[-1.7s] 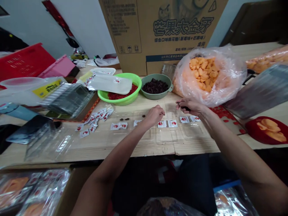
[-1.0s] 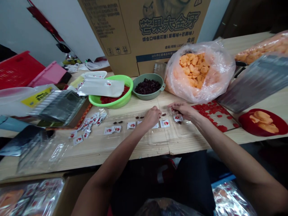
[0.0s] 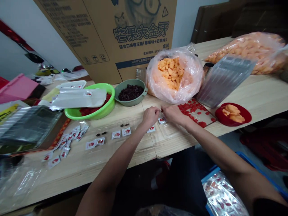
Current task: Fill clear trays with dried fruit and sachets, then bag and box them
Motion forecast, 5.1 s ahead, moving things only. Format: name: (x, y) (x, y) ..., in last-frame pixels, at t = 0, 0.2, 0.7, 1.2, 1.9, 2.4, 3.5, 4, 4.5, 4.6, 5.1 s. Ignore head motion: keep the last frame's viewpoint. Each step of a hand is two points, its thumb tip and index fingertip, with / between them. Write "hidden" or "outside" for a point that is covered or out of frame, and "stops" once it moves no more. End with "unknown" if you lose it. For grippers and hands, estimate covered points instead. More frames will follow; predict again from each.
left hand: (157, 112)/(160, 111) (158, 110)/(161, 111) (162, 113)/(165, 116) (159, 115)/(164, 116) (154, 134)/(160, 133) (140, 159)/(143, 153) (140, 157)/(144, 150) (139, 158)/(142, 150) (143, 157)/(147, 149) (142, 157)/(145, 147) (123, 158)/(118, 149)
right hand: (166, 115)/(163, 110) (168, 113)/(165, 108) (170, 108)/(166, 107) (171, 116)/(168, 112) (169, 113)/(169, 111) (132, 94)/(131, 93) (188, 131)/(183, 126) (207, 120)/(202, 115) (186, 122)/(186, 112) (185, 122)/(184, 113) (188, 121)/(186, 119)

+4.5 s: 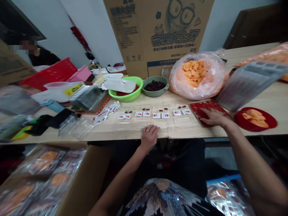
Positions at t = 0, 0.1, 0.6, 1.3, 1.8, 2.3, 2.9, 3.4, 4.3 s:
handful of red dried fruit: hidden hidden hidden (211, 112) (187, 108) (164, 103) (140, 109) (131, 108) hidden
left hand: (156, 133)/(161, 128) (156, 132)/(160, 126) (142, 130)/(139, 124) (153, 124)/(150, 115) (165, 126)/(164, 115) (165, 106)/(164, 102) (124, 107)/(125, 105) (118, 110)/(118, 107) (118, 109)/(116, 110)
right hand: (200, 118)/(202, 109) (199, 117)/(200, 110) (202, 116)/(201, 114) (217, 110)/(209, 107) unknown

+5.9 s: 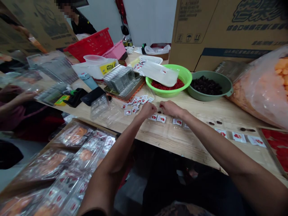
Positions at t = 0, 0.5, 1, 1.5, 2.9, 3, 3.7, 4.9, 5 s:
handful of red dried fruit: (167, 107) (163, 106) hidden hidden (190, 107) (188, 108) hidden hidden hidden
left hand: (154, 110)/(156, 111) (153, 110)/(153, 109) (156, 108)/(158, 109) (157, 108)/(160, 108) (185, 104)/(185, 105) unknown
right hand: (162, 109)/(159, 108) (164, 106)/(158, 104) (165, 115)/(165, 112) (166, 111)/(164, 108) (184, 104)/(185, 106) (182, 104)/(184, 106) (189, 111)/(184, 108) (189, 110)/(186, 106) (186, 111)/(185, 107)

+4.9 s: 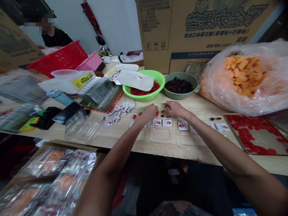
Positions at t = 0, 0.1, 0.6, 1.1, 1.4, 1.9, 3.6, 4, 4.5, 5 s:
red dried fruit slice: hidden hidden hidden hidden hidden hidden hidden (231, 118) (185, 114) (188, 114)
left hand: (154, 111)/(157, 112) (154, 110)/(156, 111) (156, 114)/(156, 115) (155, 113)/(158, 113) (159, 112)/(161, 113) (163, 110)/(166, 111) (243, 124)/(240, 125) (216, 117)/(219, 115) (178, 117)/(181, 118) (197, 113)/(198, 115)
right hand: (167, 111)/(165, 108) (165, 112)/(164, 108) (167, 108)/(166, 107) (168, 108)/(166, 104) (168, 113)/(168, 109) (172, 117)/(169, 115) (245, 130)/(244, 126) (233, 122)/(231, 121) (187, 117)/(185, 114) (248, 126)/(247, 117)

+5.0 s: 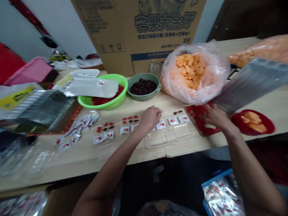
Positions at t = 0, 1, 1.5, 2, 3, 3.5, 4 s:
left hand: (159, 114)/(161, 115) (152, 111)/(157, 110) (145, 118)/(149, 120) (156, 116)/(157, 117) (161, 109)/(161, 111) (168, 111)/(168, 112) (169, 109)/(167, 111)
right hand: (201, 115)/(201, 107) (212, 115)/(210, 114) (164, 115)/(159, 113) (165, 111)/(161, 110) (171, 112)/(169, 111) (199, 117)/(196, 115) unknown

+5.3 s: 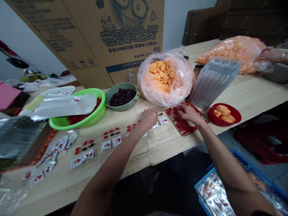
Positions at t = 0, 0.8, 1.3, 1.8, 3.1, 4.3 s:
left hand: (157, 116)/(156, 119) (154, 113)/(154, 112) (153, 114)/(154, 116) (153, 115)/(155, 116) (128, 168)/(130, 154) (124, 176)/(127, 166)
right hand: (179, 112)/(177, 111) (161, 114)/(159, 114) (165, 114)/(162, 114) (159, 118)/(159, 114) (178, 129)/(172, 126) unknown

